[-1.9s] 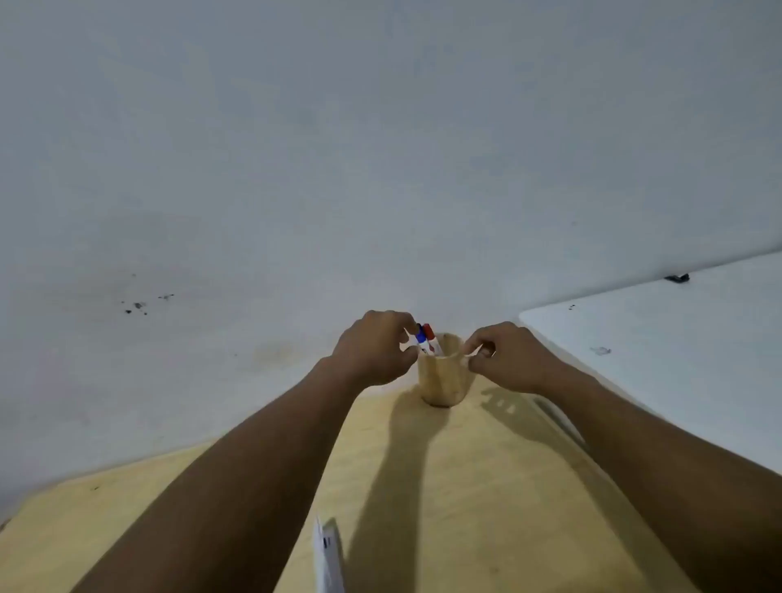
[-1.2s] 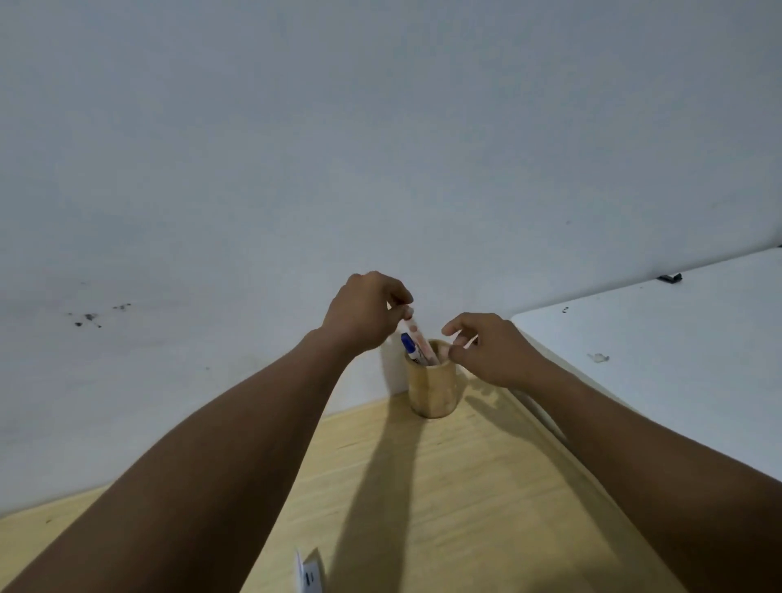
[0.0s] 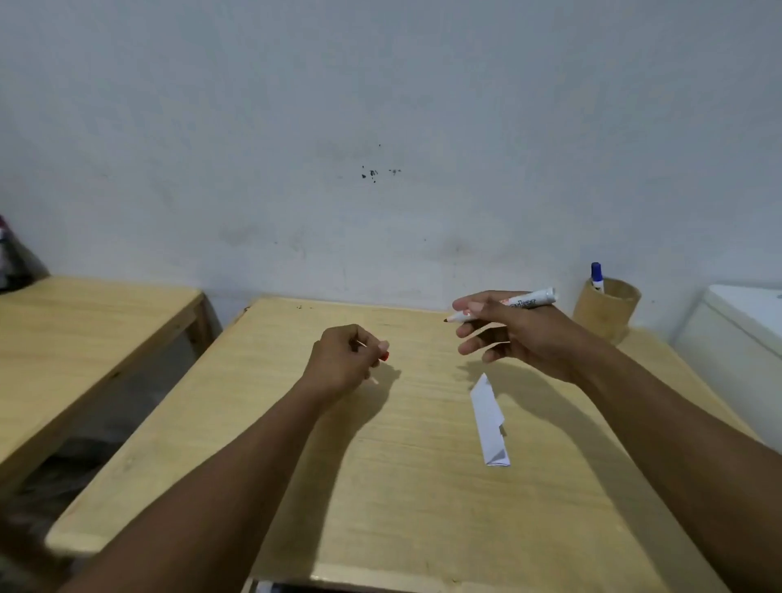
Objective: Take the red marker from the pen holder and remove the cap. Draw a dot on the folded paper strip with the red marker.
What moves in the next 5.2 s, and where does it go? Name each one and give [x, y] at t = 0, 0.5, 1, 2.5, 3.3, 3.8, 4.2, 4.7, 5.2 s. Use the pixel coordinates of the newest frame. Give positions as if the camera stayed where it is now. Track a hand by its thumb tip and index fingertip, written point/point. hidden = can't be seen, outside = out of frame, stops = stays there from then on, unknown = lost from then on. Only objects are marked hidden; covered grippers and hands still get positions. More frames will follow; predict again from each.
red marker: [503, 306] [536, 380] [541, 388] [536, 352] [522, 375] [522, 377] [521, 380] [523, 378] [545, 332]
red marker cap: [384, 355] [422, 389] stops
left hand: [385, 343]/[377, 356] [433, 392]/[430, 384] [481, 436]/[490, 433] [483, 436]/[489, 431] [475, 439]/[483, 430] [476, 439]/[483, 430] [476, 440]/[482, 429] [476, 439]/[483, 428] [441, 392]/[446, 376]
right hand: [469, 307]/[455, 313] [495, 373]/[492, 375] [502, 382]/[500, 384] [491, 349]/[494, 364] [482, 385]/[490, 384] [482, 394]/[488, 386] [480, 395]/[488, 390] [482, 393]/[491, 390] [505, 328]/[504, 323]

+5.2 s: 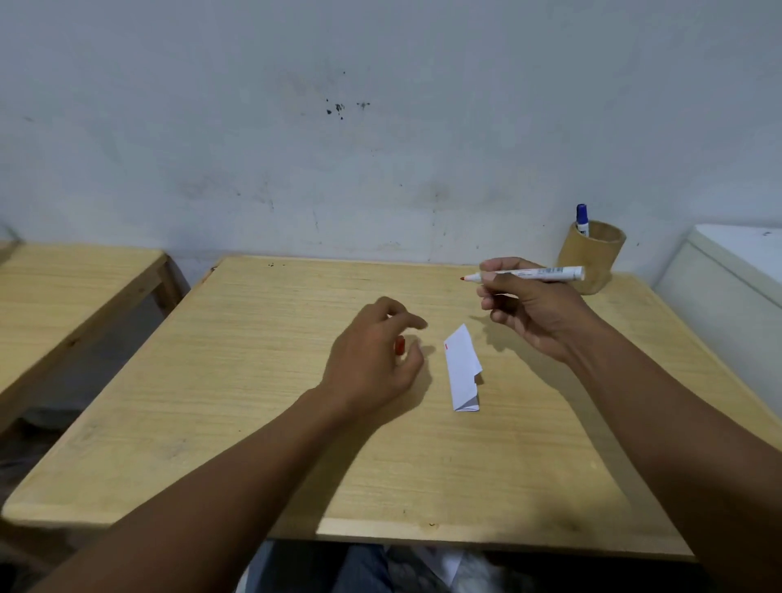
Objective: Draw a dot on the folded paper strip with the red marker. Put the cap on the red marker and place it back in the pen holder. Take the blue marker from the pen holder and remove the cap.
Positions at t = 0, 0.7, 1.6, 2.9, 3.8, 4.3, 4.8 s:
red marker: [525, 275] [523, 282] [553, 270] [633, 201] [589, 233] stops
red marker cap: [400, 346] [433, 286] [492, 264] [658, 169] [587, 221] stops
blue marker: [583, 229] [583, 229] [583, 229] [591, 227] [562, 145] [471, 238] [483, 266]
blue marker cap: [582, 214] [582, 214] [582, 214] [587, 211] [529, 120] [410, 240] [421, 276]
left hand: [417, 343]/[424, 326] [433, 278]/[423, 275] [497, 251]/[490, 258] [593, 221]/[592, 202] [532, 96]/[518, 121] [409, 225]/[413, 244] [418, 263]/[423, 282]
right hand: [484, 274]/[483, 269] [506, 275]/[493, 278] [532, 248]/[516, 259] [601, 222]/[611, 215] [558, 155]/[555, 156] [441, 224]/[434, 235] [447, 263]/[440, 271]

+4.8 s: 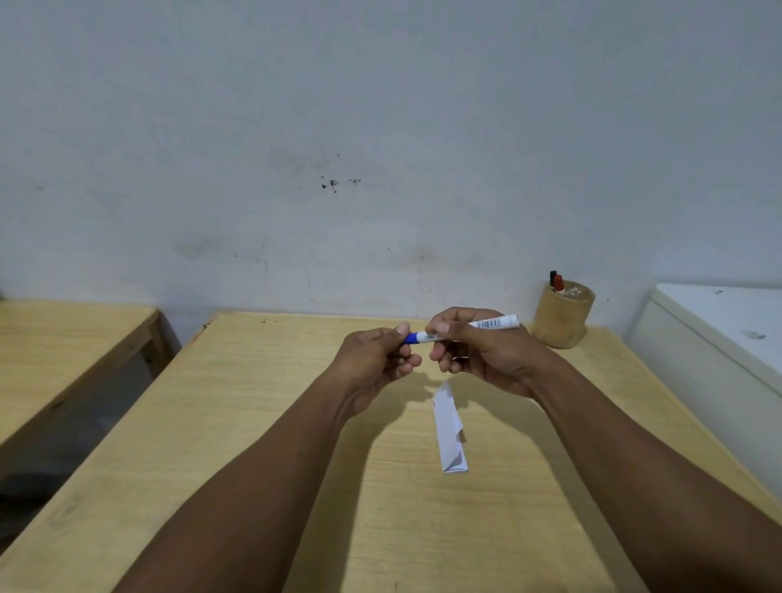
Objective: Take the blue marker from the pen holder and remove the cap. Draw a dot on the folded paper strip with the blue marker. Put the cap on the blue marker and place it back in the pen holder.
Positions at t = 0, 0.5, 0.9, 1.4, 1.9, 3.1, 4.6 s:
blue marker: [467, 329] [482, 324] [481, 369] [487, 388] [494, 386] [489, 378] [555, 306]
blue marker cap: [409, 339] [375, 385] [382, 395] [383, 395] [383, 395] [383, 395] [501, 300]
left hand: [406, 326]/[411, 343] [379, 373]/[373, 384] [403, 401]/[391, 389] [442, 449]/[457, 443] [431, 446]/[452, 437] [418, 452]/[452, 440] [499, 295]/[496, 298]
right hand: [433, 327]/[427, 334] [452, 317]/[435, 322] [445, 364]/[440, 359] [457, 381]/[450, 378] [462, 377]/[457, 377] [453, 388]/[460, 396] [532, 300]/[527, 302]

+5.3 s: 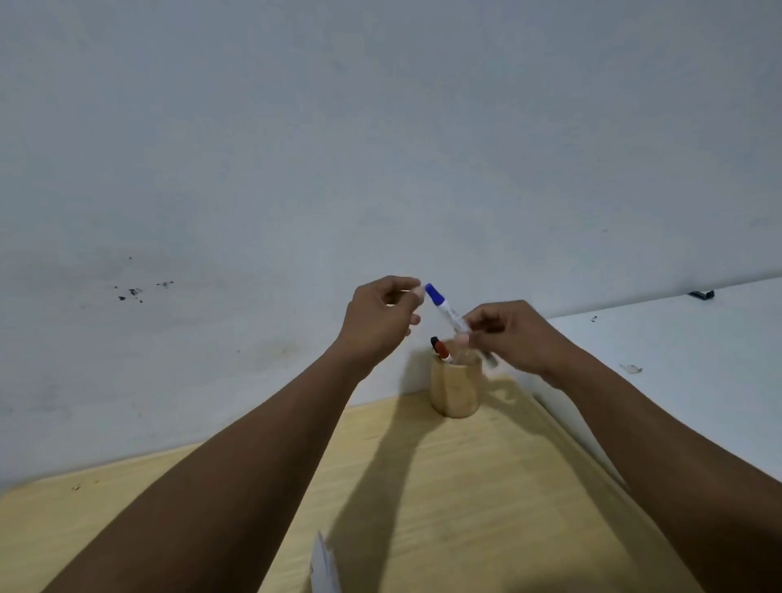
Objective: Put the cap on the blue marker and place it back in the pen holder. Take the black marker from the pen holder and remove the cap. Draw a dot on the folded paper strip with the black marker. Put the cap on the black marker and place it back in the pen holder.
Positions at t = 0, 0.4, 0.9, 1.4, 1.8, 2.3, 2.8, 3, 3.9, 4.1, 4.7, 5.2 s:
blue marker: [464, 330] [466, 334] [465, 362] stops
blue marker cap: [434, 295] [466, 302] [466, 352] stops
black marker: hidden hidden [420, 337] [296, 358] [291, 458] [345, 431] [364, 513] [377, 533] [363, 523] [361, 525] [390, 486] [378, 439]
black marker cap: [435, 342] [434, 343] [393, 314] [237, 352] [220, 475] [199, 529] [228, 573] [226, 577] outside outside [235, 557] [250, 527]
folded white paper strip: [324, 570] [324, 570] [324, 570] [324, 570] [324, 570] [324, 570] [324, 570] [324, 570] outside outside outside outside
left hand: [419, 292]/[420, 288] [427, 348]/[443, 337] [395, 308]/[395, 310] [229, 344]/[246, 354] [213, 465]/[226, 483] [192, 524]/[194, 537] [234, 585]/[240, 546] outside/[267, 569] outside outside outside/[284, 578] [246, 514]/[244, 508]
right hand: [456, 338]/[460, 339] [457, 345]/[462, 342] [450, 332]/[450, 321] [322, 342]/[311, 349] [248, 442]/[242, 460] [311, 417]/[287, 425] [316, 522]/[314, 532] [334, 538]/[327, 548] [319, 542]/[331, 552] [316, 547]/[330, 553] [343, 481]/[353, 486] [354, 431]/[353, 437]

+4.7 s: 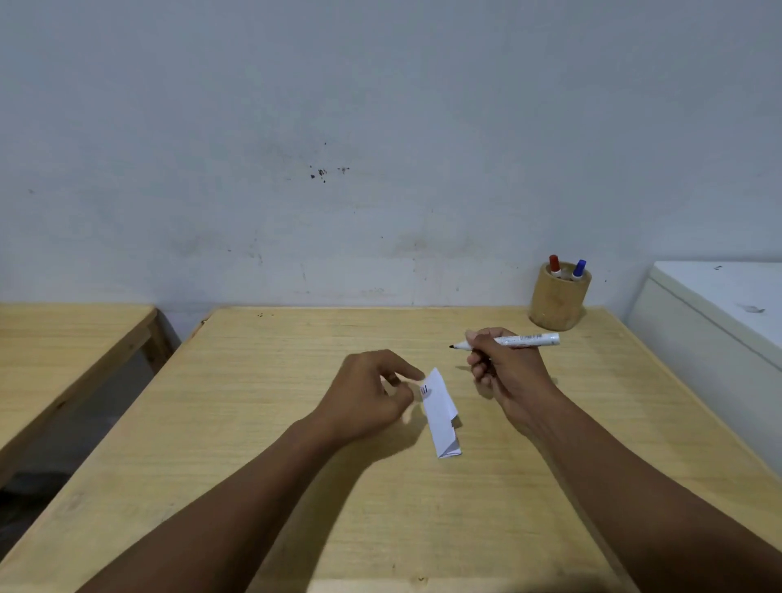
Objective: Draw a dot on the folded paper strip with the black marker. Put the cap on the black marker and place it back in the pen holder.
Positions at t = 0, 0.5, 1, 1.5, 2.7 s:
black marker: [506, 342] [504, 305] [520, 296] [535, 289] [588, 250]
black marker cap: [388, 361] [398, 347] [460, 291] [479, 281] [608, 223]
left hand: [411, 386]/[423, 379] [394, 340]/[392, 336] [453, 287]/[450, 287] [478, 273]/[473, 282] [554, 258]/[545, 245]
right hand: [466, 336]/[472, 340] [483, 298]/[480, 304] [500, 286]/[498, 293] [513, 281]/[507, 282] [582, 252]/[581, 248]

